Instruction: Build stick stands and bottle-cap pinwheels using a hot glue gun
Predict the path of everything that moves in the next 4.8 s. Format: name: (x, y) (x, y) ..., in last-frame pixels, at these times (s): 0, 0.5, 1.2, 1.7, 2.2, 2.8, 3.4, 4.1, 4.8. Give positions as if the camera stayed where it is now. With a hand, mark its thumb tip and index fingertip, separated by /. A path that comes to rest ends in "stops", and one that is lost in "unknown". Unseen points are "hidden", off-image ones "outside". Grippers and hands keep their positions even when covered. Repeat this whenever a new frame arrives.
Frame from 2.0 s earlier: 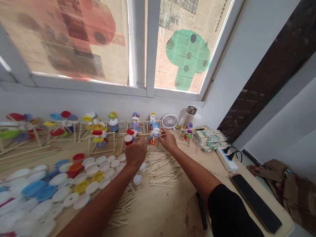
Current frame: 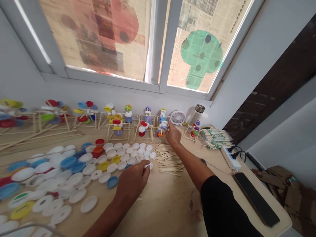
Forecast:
left hand: (145, 168)/(149, 165) (144, 170)/(148, 167) (143, 171)/(147, 169) (142, 170)/(147, 168) (125, 202)/(134, 196) outside outside outside outside
right hand: (167, 131)/(166, 124) (167, 131)/(166, 125) (167, 130)/(166, 123) (170, 131)/(169, 122) (173, 136)/(171, 127) (125, 208)/(126, 197) outside/(116, 235) outside outside

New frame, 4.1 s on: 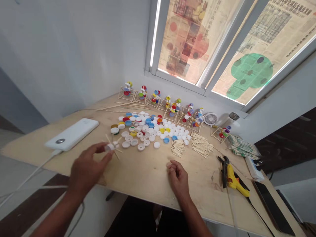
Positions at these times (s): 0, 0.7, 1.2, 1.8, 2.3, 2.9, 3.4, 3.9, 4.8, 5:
white cap hub with stick spokes: (111, 147) (172, 172) (174, 176) (177, 181) (176, 182) stops
red bottle cap: (125, 119) (125, 119) (125, 119) (125, 119) (123, 122) (120, 121) (118, 121) (159, 146) stops
left hand: (111, 151)/(108, 146) (145, 158)/(146, 150) (129, 126)/(126, 118) (124, 125)/(122, 125) (127, 124)/(124, 116) (126, 123)/(125, 123) (125, 120)/(123, 119) (162, 151)/(164, 152) (128, 126)/(133, 122) (129, 126)/(134, 123)
right hand: (170, 167)/(169, 162) (177, 170)/(174, 170) unknown

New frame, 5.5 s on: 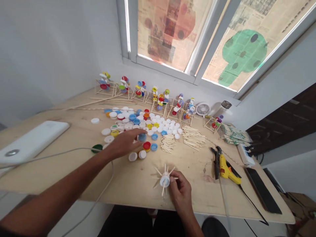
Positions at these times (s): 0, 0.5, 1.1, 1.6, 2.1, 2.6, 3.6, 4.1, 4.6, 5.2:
blue bottle cap: (142, 138) (149, 137) (155, 137) stops
orange bottle cap: (108, 115) (108, 115) (106, 114) (104, 114) (148, 143) stops
left hand: (140, 141)/(144, 134) (144, 138)/(149, 134) (111, 116)/(107, 112) (104, 115)/(102, 114) (146, 140)/(149, 143) (136, 126)/(137, 127) (115, 115)/(112, 111) (122, 117)/(121, 113) (123, 117)/(121, 113) (122, 121)/(121, 117)

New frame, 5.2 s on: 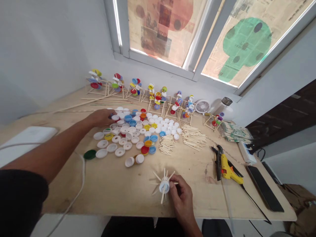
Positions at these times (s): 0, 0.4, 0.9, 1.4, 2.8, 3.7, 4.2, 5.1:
dark green bottle cap: (90, 155) (90, 155) (90, 155) (90, 155) (90, 155) (90, 153) (134, 149) (142, 147)
white bottle cap: (129, 162) (129, 162) (129, 162) (129, 162) (129, 162) (129, 162) (129, 162) (136, 154)
red bottle cap: (114, 120) (112, 120) (128, 131) (150, 143) (153, 142) stops
white bottle cap: (115, 117) (113, 117) (123, 128) (147, 140) hidden hidden hidden hidden
left hand: (117, 122)/(116, 117) (114, 122)/(113, 118) (126, 134)/(123, 128) (145, 146)/(145, 140) (144, 140)/(145, 132) (92, 158)/(93, 153) (132, 155)/(133, 146) (137, 157)/(140, 145)

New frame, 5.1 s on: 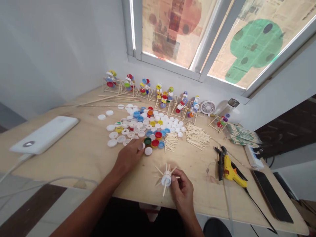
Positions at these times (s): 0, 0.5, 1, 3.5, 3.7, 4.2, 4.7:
left hand: (142, 149)/(145, 139) (121, 141)/(122, 144) (148, 141)/(149, 142) (122, 121)/(120, 117) (124, 120)/(122, 116) (110, 114)/(107, 110) unknown

